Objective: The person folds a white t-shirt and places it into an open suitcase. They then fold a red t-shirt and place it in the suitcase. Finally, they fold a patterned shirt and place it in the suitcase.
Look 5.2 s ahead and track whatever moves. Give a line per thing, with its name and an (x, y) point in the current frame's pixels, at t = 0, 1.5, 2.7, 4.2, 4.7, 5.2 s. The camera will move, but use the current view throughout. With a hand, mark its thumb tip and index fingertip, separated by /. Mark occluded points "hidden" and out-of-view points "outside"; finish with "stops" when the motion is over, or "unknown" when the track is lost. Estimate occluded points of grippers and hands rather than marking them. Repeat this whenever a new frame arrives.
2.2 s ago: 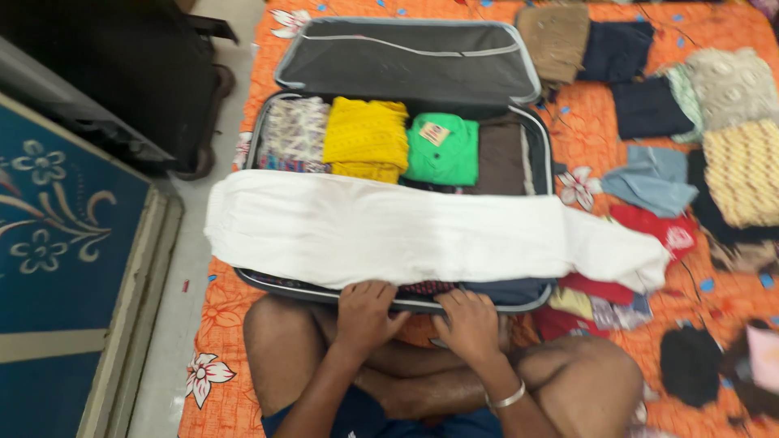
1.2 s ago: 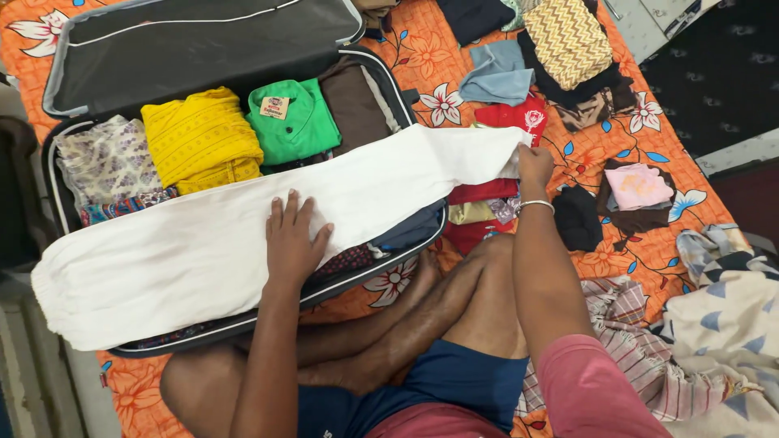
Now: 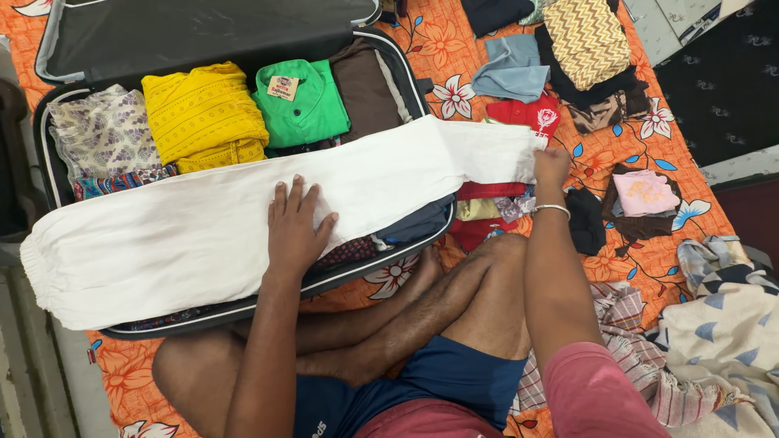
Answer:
white cotton trousers: (262, 229) (270, 227) (276, 223) (236, 228) stops
left hand: (334, 217)/(315, 187) (332, 222)/(313, 194) (328, 221)/(310, 194) (311, 214)/(292, 209) (320, 220)/(300, 210) (313, 218)/(298, 210)
right hand: (536, 145)/(543, 149) (520, 147)/(506, 149) (538, 146)/(526, 144) (339, 234)/(342, 211) (353, 206)/(344, 196) (344, 229)/(333, 224)

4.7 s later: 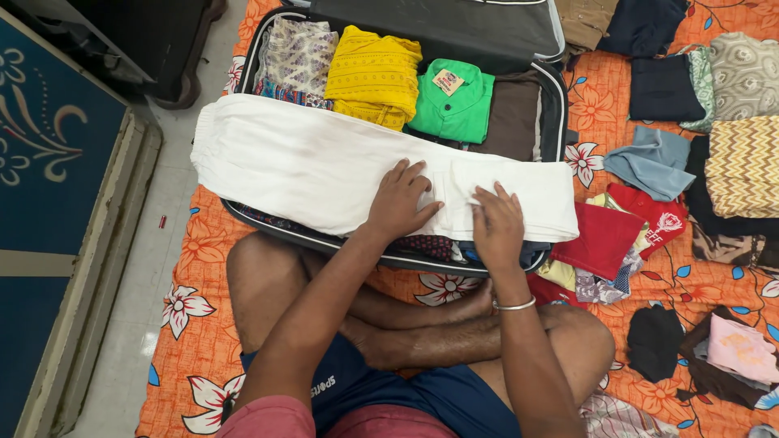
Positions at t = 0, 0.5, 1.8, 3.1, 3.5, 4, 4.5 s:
white cotton trousers: (371, 173) (371, 174) (393, 184) (398, 183) (396, 183) (396, 178) (389, 177)
left hand: (439, 205)/(426, 189) (433, 201)/(424, 188) (458, 230)/(465, 201) (460, 176)/(447, 151) (494, 188)/(494, 153) (508, 222)/(507, 179) (485, 237)/(478, 189)
right hand: (475, 208)/(473, 196) (459, 223)/(452, 213) (560, 208)/(579, 199) (583, 208)/(597, 197) (592, 198)/(618, 190) (520, 197)/(539, 176) (565, 196)/(585, 185)

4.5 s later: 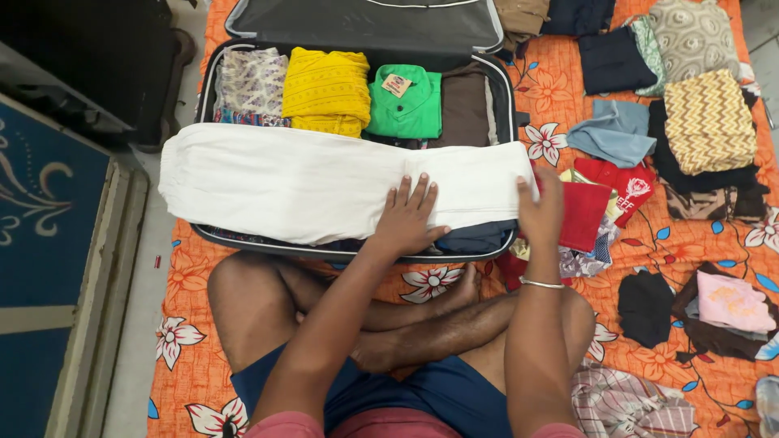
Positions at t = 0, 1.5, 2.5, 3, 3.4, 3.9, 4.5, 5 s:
white cotton trousers: (347, 185) (290, 177) (293, 180) (300, 179) (311, 178) (344, 180) (313, 187) (312, 186)
left hand: (446, 230)/(434, 184) (408, 265)/(406, 236) (324, 168)/(304, 156) (328, 189)/(315, 166) (367, 203)/(359, 184) (413, 214)/(396, 185) (329, 164)/(331, 164) (335, 182)/(323, 157)
right hand: (518, 180)/(537, 166) (339, 173)/(337, 156) (429, 197)/(437, 188) (412, 208)/(433, 180) (439, 194)/(453, 173) (465, 187)/(482, 168) (325, 210)/(325, 185) (356, 264)/(356, 244)

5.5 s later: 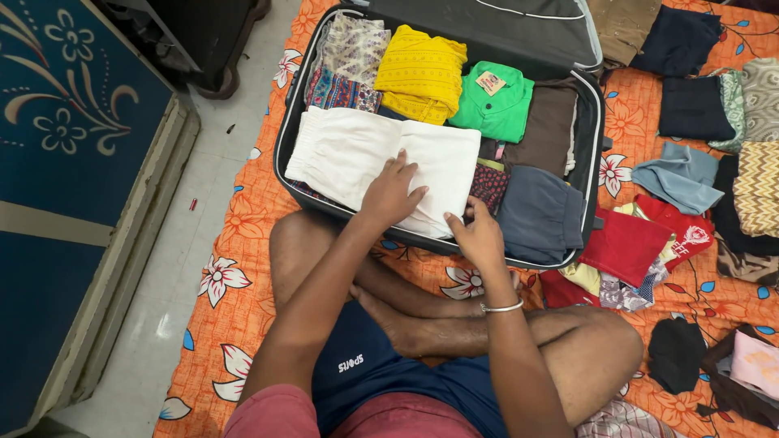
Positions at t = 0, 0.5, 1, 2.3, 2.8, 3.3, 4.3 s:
white cotton trousers: (385, 164) (385, 167) (382, 166) (340, 140) (335, 143) (352, 153) (437, 231)
left hand: (424, 191)/(414, 165) (399, 177)/(398, 157) (389, 182)/(389, 164) (356, 234)/(339, 210) (316, 237)/(303, 223) (317, 238)/(304, 223) (419, 217)/(451, 203)
right hand: (449, 217)/(469, 199) (447, 220)/(470, 196) (444, 221)/(468, 199) (348, 172)/(348, 144) (322, 165)/(327, 157) (378, 154)/(379, 153) (413, 310)/(426, 274)

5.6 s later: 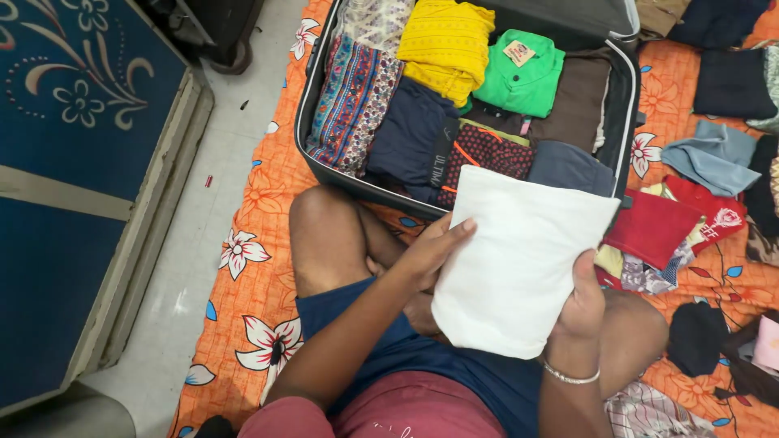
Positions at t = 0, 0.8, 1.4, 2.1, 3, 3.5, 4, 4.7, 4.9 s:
white cotton trousers: (521, 262) (426, 229) (578, 132) (582, 108) (581, 101) (583, 102) (585, 107) (588, 104) (587, 101)
left hand: (472, 220)/(485, 215) (398, 195)/(399, 180) (541, 98)/(538, 89) (593, 111)/(597, 73) (611, 107)/(619, 77) (620, 115)/(626, 88) (604, 140)/(606, 103) (609, 136)/(613, 99) (597, 151)/(595, 119)
right hand: (588, 254)/(549, 222) (452, 239)/(464, 202) (596, 147)/(641, 100) (598, 139)/(618, 124) (594, 146)/(598, 143) (573, 154)/(587, 138) (556, 202)/(578, 172) (548, 207)/(572, 172) (549, 204)/(574, 171)

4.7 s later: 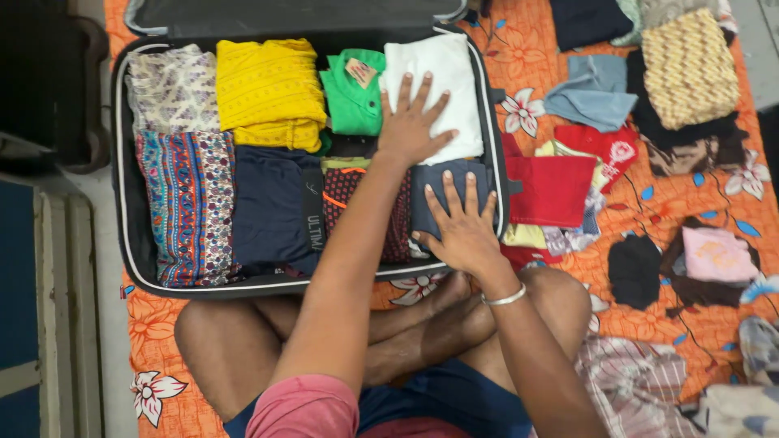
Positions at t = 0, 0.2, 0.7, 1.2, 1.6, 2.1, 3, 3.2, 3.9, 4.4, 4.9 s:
plain red garment: (549, 190) (549, 190) (549, 190) (553, 191) (551, 190) (565, 190) (511, 293) (517, 281) (511, 306) (351, 314) (360, 333)
left hand: (456, 133)/(448, 91) (449, 155)/(438, 119) (429, 233)/(409, 189) (424, 233)/(406, 191) (421, 232)/(404, 194) (413, 230)/(398, 196) (423, 322)/(418, 269) (401, 351)/(399, 305) (388, 351)/(390, 333) (310, 319)/(311, 313) (352, 396)/(330, 335)
right hand: (417, 236)/(430, 187) (417, 232)/(432, 185) (533, 211)/(528, 206) (538, 217)/(540, 212) (531, 230)/(536, 214) (626, 194)/(631, 194) (575, 297)/(572, 288) (579, 290)/(578, 262) (581, 291)/(567, 298) (420, 337)/(437, 323) (374, 383)/(373, 357)

